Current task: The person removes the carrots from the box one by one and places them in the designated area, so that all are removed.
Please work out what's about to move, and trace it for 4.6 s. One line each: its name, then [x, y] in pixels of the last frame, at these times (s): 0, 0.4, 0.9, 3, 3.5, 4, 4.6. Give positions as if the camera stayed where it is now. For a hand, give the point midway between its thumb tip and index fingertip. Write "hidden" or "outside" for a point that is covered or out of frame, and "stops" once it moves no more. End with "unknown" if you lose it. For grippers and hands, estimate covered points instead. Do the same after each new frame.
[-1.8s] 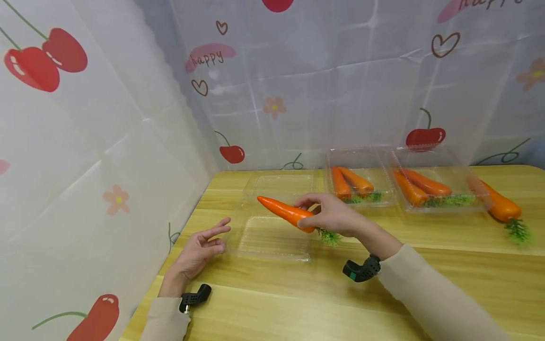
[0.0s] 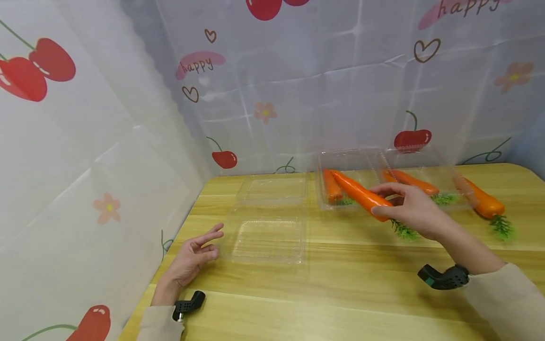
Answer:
large orange toy carrot: [364, 196] [387, 186] [431, 172] hidden hidden [499, 194] [499, 194]
right hand: [372, 201] [395, 191] [438, 176] unknown

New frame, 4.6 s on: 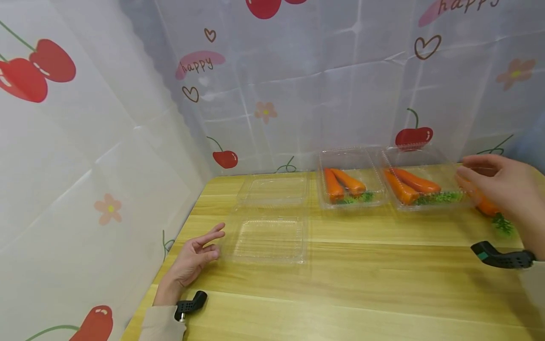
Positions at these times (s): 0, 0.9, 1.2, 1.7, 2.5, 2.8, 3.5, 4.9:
clear plastic clamshell box: [270, 225] [270, 225] [270, 225] [270, 225] [261, 224] [252, 223] [232, 222] [217, 220]
left hand: [224, 245] [223, 244] [224, 244] [223, 244] [216, 238] [208, 236] [190, 229] [167, 229]
right hand: [463, 165] [362, 208] [337, 223] [314, 227] [296, 225] [287, 225] [263, 221] [249, 220]

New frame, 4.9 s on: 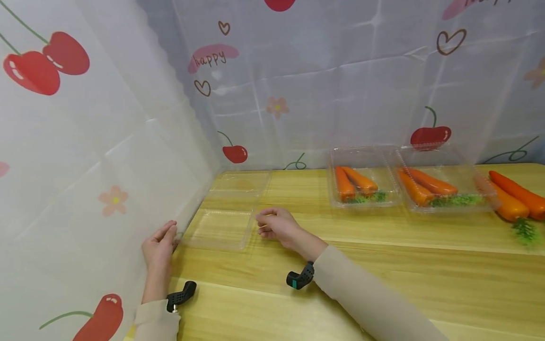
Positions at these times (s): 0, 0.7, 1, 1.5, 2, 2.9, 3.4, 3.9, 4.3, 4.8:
clear plastic clamshell box: [364, 179] [364, 179] [364, 179] [364, 179] [364, 179] [364, 179] [363, 178] [360, 179] [357, 181] [349, 188]
short orange toy carrot: [362, 182] [362, 182] [362, 182] [362, 182] [362, 182] [362, 182] [362, 181] [358, 182] [353, 185] [345, 189]
orange toy carrot: [345, 185] [345, 185] [345, 185] [345, 185] [345, 185] [345, 185] [345, 184] [341, 187] [339, 190] [333, 198]
left hand: [177, 222] [178, 215] [202, 207] [262, 202] [296, 206] [324, 195] [331, 190] [331, 194] [333, 200] [333, 209]
right hand: [258, 216] [296, 217] [312, 218] [343, 218] [363, 211] [372, 210] [371, 204] [367, 208] [358, 214] [350, 222]

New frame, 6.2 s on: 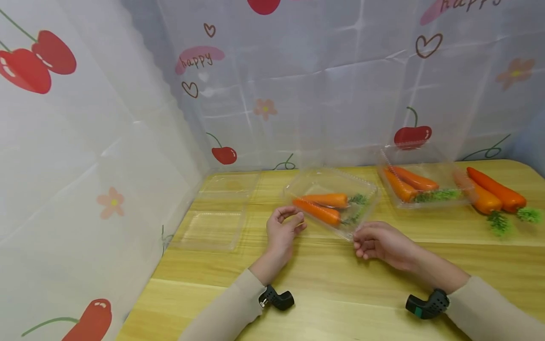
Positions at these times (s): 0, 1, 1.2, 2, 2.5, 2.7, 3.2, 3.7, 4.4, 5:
orange toy carrot: [320, 212] [331, 219] [331, 219] [333, 218] [332, 219] [332, 219] [331, 220] stops
left hand: [302, 211] [293, 216] [294, 218] [297, 223] [296, 224] [296, 224] [294, 223] [293, 222] [290, 196] [285, 167]
right hand: [355, 238] [382, 229] [381, 227] [392, 223] [386, 228] [385, 229] [383, 228] [384, 227] [387, 200] [383, 169]

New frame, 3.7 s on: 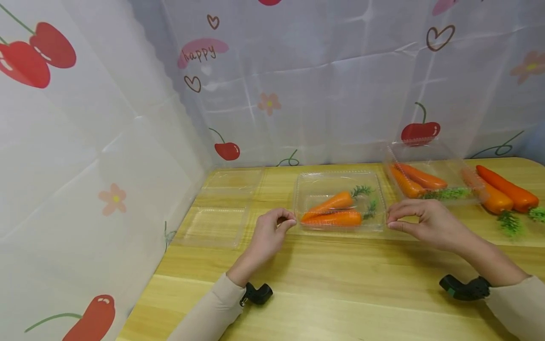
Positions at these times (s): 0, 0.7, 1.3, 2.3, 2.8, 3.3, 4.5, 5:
clear plastic clamshell box: [340, 201] [342, 200] [341, 192] [341, 188] [338, 189] [332, 192] [332, 200] [332, 205]
short orange toy carrot: [333, 203] [332, 208] [332, 208] [332, 208] [330, 209] [325, 214] [323, 221] [324, 222]
orange toy carrot: [336, 219] [337, 223] [337, 223] [337, 223] [333, 224] [328, 230] [328, 238] [328, 240]
left hand: [298, 220] [295, 193] [290, 165] [294, 161] [293, 164] [290, 170] stops
right hand: [391, 227] [395, 199] [391, 167] [382, 155] [377, 159] unknown

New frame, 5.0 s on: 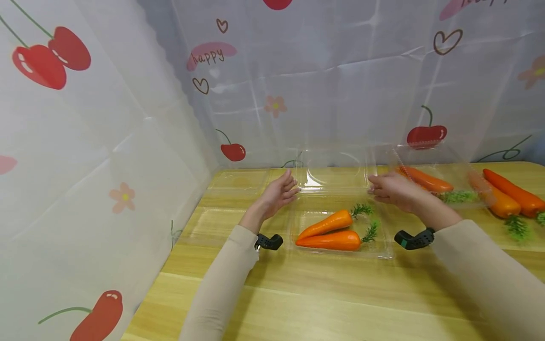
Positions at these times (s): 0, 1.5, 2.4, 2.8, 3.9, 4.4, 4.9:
left hand: [294, 174] [298, 187] [298, 206] [298, 215] [298, 226] stops
right hand: [374, 179] [376, 173] [345, 187] [340, 193] [335, 222] stops

